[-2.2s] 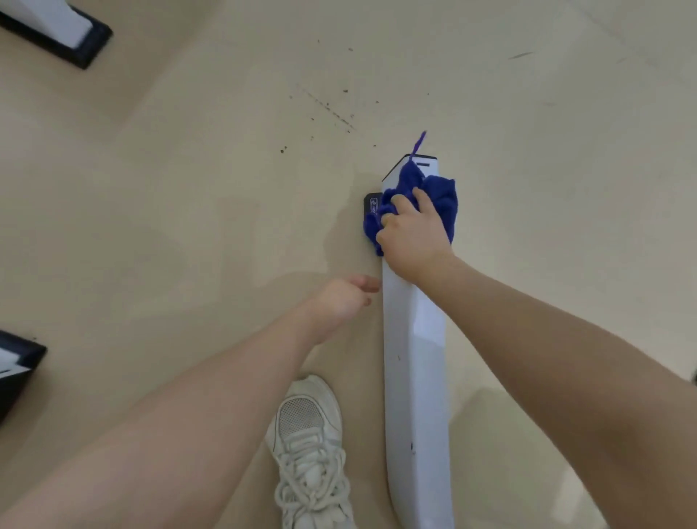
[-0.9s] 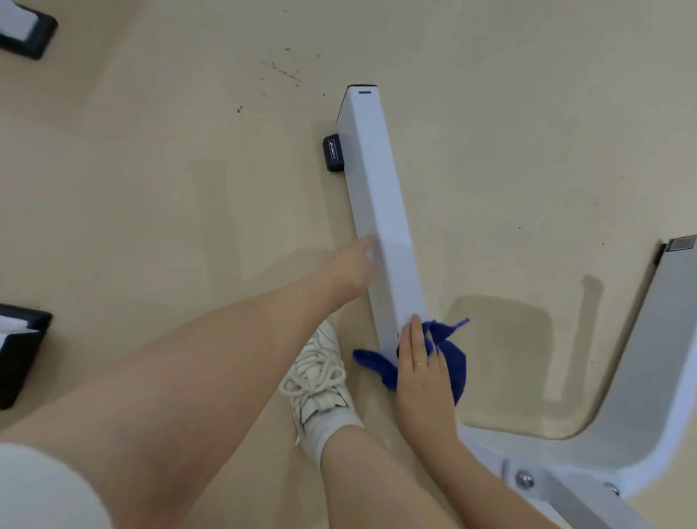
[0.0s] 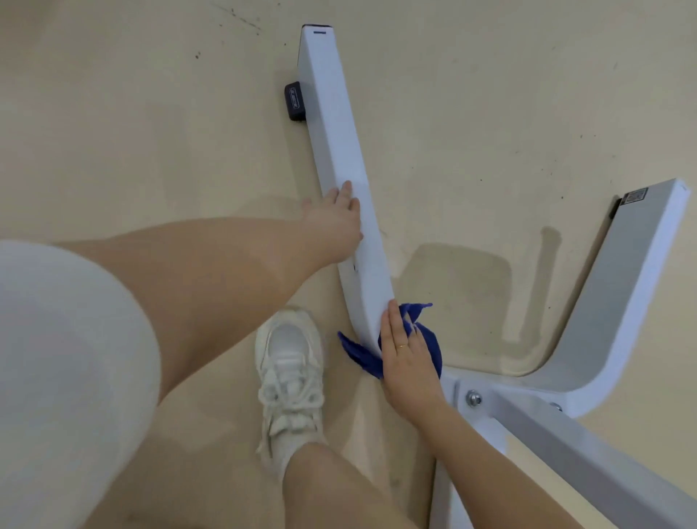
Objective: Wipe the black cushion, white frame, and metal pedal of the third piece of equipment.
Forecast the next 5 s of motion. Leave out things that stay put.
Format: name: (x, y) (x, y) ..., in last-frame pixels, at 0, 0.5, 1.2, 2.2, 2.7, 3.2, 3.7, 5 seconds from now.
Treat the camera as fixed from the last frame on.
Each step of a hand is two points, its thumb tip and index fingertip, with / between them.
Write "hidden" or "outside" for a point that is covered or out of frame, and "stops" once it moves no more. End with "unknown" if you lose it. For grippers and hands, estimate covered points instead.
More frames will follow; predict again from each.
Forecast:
blue towel: (423, 344) (433, 365) (422, 359) (444, 382) (451, 374) (459, 387) (446, 449) (489, 387)
left hand: (356, 227)/(350, 194) (373, 255)/(351, 190) (353, 343)/(399, 337) (456, 312)/(474, 283) (372, 332)/(405, 299) (385, 366)/(432, 340) (389, 382)/(419, 351) (457, 336)/(468, 298)
right hand: (389, 382)/(391, 309) (390, 386)/(412, 328) (396, 419)/(393, 350) (448, 384)/(454, 335) (429, 419)/(441, 365) (453, 446)/(471, 402) (428, 510)/(441, 459) (515, 393)/(492, 362)

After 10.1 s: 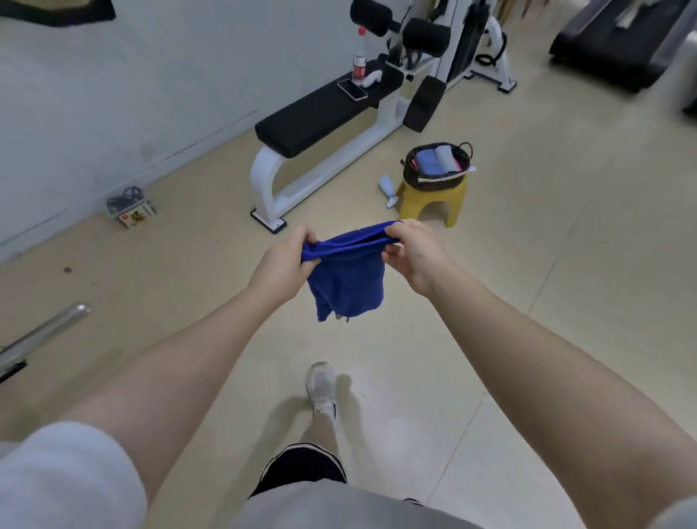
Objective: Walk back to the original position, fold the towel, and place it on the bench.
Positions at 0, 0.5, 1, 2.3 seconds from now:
blue towel: (348, 270) (325, 112) (294, 47) (298, 135)
left hand: (312, 255)/(313, 245) (301, 97)/(303, 100) (273, 36)/(276, 39) (300, 155)/(296, 147)
right hand: (384, 232)/(392, 232) (362, 88)/(360, 86) (315, 29)/(307, 20) (314, 130)/(318, 129)

